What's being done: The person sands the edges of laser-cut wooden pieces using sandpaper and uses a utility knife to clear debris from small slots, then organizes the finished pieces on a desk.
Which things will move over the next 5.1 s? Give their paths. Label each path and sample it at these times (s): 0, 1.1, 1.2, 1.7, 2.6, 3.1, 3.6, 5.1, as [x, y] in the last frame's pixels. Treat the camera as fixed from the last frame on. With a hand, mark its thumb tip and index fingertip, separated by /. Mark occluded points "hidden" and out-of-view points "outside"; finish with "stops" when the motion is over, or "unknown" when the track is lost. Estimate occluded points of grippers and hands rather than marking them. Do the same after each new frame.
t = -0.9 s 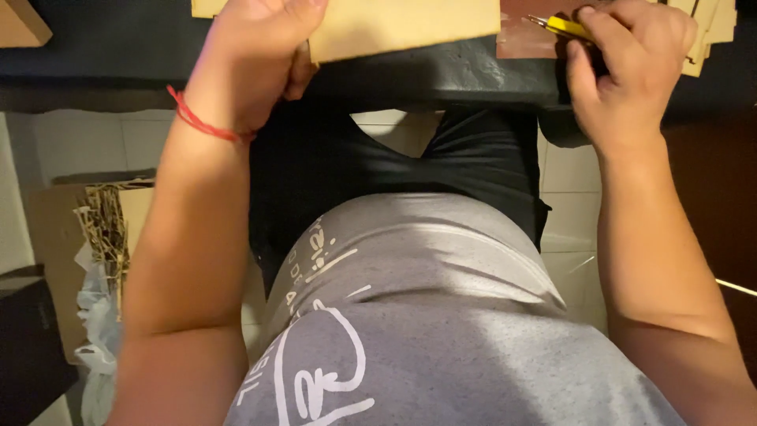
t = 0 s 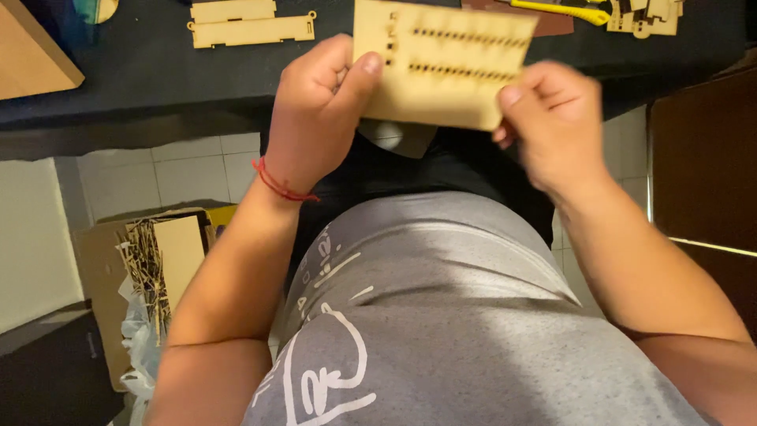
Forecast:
perforated wooden panel: [442, 64] [477, 88] [496, 43] outside outside outside hidden hidden
bunch of tiny wood scraps: hidden [412, 14] [412, 14] hidden hidden hidden hidden [476, 51]
left hand: [371, 60]/[332, 93] [417, 115]/[399, 143] [434, 82]/[416, 114] [471, 5]/[463, 35] [464, 78]/[452, 10] [451, 36]/[452, 38] [439, 18]/[446, 18] outside/[452, 42]
right hand: [502, 88]/[506, 103] [567, 105]/[542, 96] [581, 89]/[562, 91] outside outside/[604, 13] outside [448, 141]/[423, 152] [453, 78]/[409, 61]

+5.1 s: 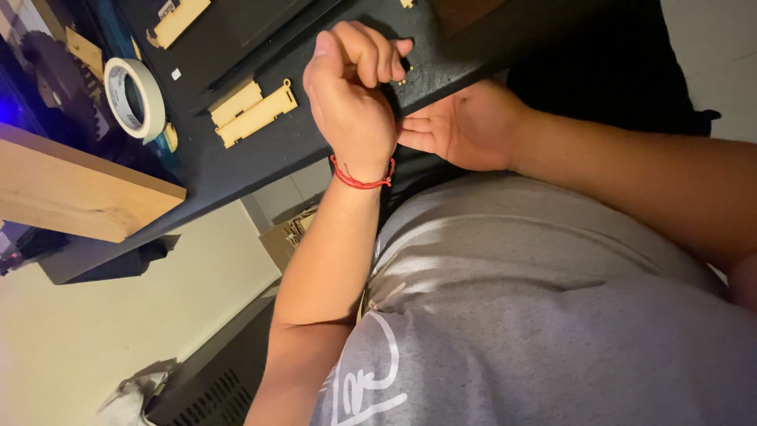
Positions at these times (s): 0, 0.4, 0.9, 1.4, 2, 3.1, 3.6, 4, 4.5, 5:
bunch of tiny wood scraps: [406, 76] [424, 99] [439, 118] [449, 108] hidden hidden hidden hidden hidden hidden
left hand: [321, 41]/[368, 87] [336, 53]/[382, 98] [333, 58]/[380, 104] [323, 65]/[372, 111] [337, 158]/[357, 135] [318, 229]/[314, 227] [302, 241]/[315, 238] [359, 194]/[383, 182] [406, 172]/[405, 161] [376, 13]/[402, 34]
right hand: [424, 81]/[379, 76] [430, 84]/[389, 81] [439, 109]/[391, 101] [443, 96]/[408, 96] [364, 155]/[341, 172] [311, 276]/[280, 273] [359, 195]/[343, 190] [542, 142]/[528, 127] [591, 148]/[566, 129] [644, 118]/[618, 103]

